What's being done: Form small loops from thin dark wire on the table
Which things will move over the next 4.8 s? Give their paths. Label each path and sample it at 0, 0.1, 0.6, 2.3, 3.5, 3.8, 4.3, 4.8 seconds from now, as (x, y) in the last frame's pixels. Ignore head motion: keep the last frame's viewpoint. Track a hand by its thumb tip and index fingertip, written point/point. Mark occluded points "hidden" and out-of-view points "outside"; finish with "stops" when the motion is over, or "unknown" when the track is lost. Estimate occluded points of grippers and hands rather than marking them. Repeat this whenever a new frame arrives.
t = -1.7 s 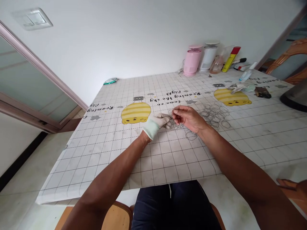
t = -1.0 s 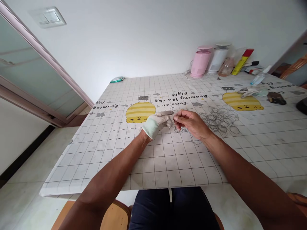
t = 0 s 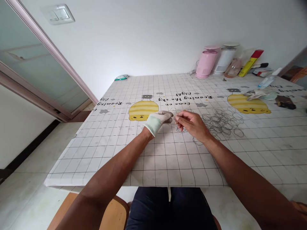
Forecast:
thin dark wire piece: (174, 117) (174, 117) (175, 117) (178, 114) (178, 111) (177, 112) (174, 111) (176, 112)
left hand: (172, 115)/(172, 117) (172, 115)/(171, 117) (171, 112)/(170, 116) (175, 122)/(179, 120) (171, 119)/(175, 113) (172, 120)/(176, 115) (168, 116)/(170, 110) (170, 117)/(174, 113)
right hand: (175, 117)/(176, 122) (176, 117)/(176, 121) (179, 115)/(180, 119) (182, 114)/(181, 120) (184, 113)/(177, 113) (183, 114)/(178, 118) (180, 115)/(177, 108) (183, 113)/(176, 113)

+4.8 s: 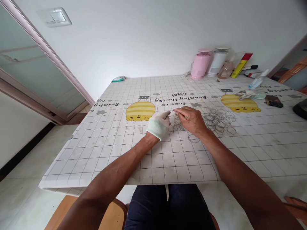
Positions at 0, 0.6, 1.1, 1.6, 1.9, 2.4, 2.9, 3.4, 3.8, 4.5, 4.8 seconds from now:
left hand: (166, 117)/(170, 113) (166, 115)/(170, 113) (167, 119)/(173, 115) (168, 119)/(173, 116) (169, 116)/(173, 119) (170, 113)/(171, 110) (171, 113)/(173, 114) (167, 111)/(169, 113) (167, 110)/(167, 112) (169, 115)/(173, 116) (170, 117)/(175, 116)
right hand: (178, 112)/(171, 112) (177, 112)/(173, 108) (175, 112)/(175, 120) (175, 112)/(174, 119) (174, 112)/(173, 118) (179, 108)/(174, 109) (179, 109)/(176, 105) (175, 116)/(170, 117) (173, 119)/(170, 123) (175, 115)/(170, 111) (176, 113)/(171, 114)

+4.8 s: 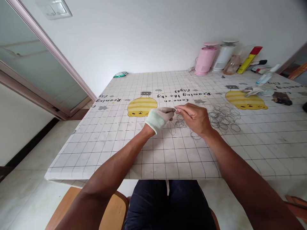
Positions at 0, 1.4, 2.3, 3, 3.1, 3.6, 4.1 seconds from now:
thin dark wire piece: (176, 110) (170, 114) (171, 116) (172, 123) (172, 124) (174, 126) (175, 116)
left hand: (172, 113)/(177, 112) (169, 108)/(171, 108) (170, 103)/(173, 111) (173, 115)/(172, 116) (173, 116)/(172, 116) (176, 116)/(172, 119) (174, 107)/(174, 117)
right hand: (179, 109)/(173, 110) (174, 119)/(168, 118) (175, 118)/(170, 119) (175, 121)/(169, 121) (176, 122)/(170, 122) (177, 124)/(171, 124) (178, 115)/(173, 116)

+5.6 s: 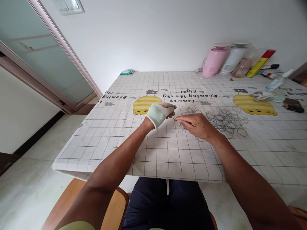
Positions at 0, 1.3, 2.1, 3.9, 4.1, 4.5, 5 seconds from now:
thin dark wire piece: (175, 116) (182, 110) (181, 108) (182, 117) (180, 115) (184, 105) (188, 105)
left hand: (173, 109)/(178, 108) (179, 113)/(180, 115) (178, 110)/(179, 110) (182, 123)/(179, 120) (181, 114)/(176, 113) (174, 100)/(172, 105) (184, 108)/(181, 112)
right hand: (179, 121)/(173, 123) (186, 110)/(182, 111) (187, 107)/(184, 111) (186, 113)/(181, 108) (183, 116)/(181, 116) (186, 109)/(186, 115) (187, 107)/(187, 111)

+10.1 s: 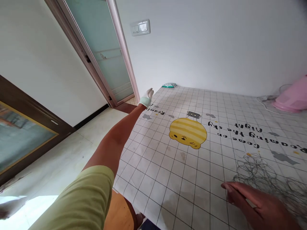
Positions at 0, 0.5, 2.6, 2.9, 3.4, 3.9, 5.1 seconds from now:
thin dark wire piece: hidden hidden hidden (251, 154) (283, 155) (245, 153) (236, 154)
left hand: (156, 95)/(154, 93) (156, 111)/(155, 107) (213, 148)/(211, 155) (209, 149)/(207, 155) (211, 149)/(208, 155) (222, 148)/(222, 135) (218, 145)/(219, 148)
right hand: (229, 194)/(222, 191) (226, 188)/(229, 198) (272, 160)/(266, 160) (256, 155)/(252, 153) (283, 152)/(283, 152) (252, 156)/(250, 157) (253, 162)/(248, 162)

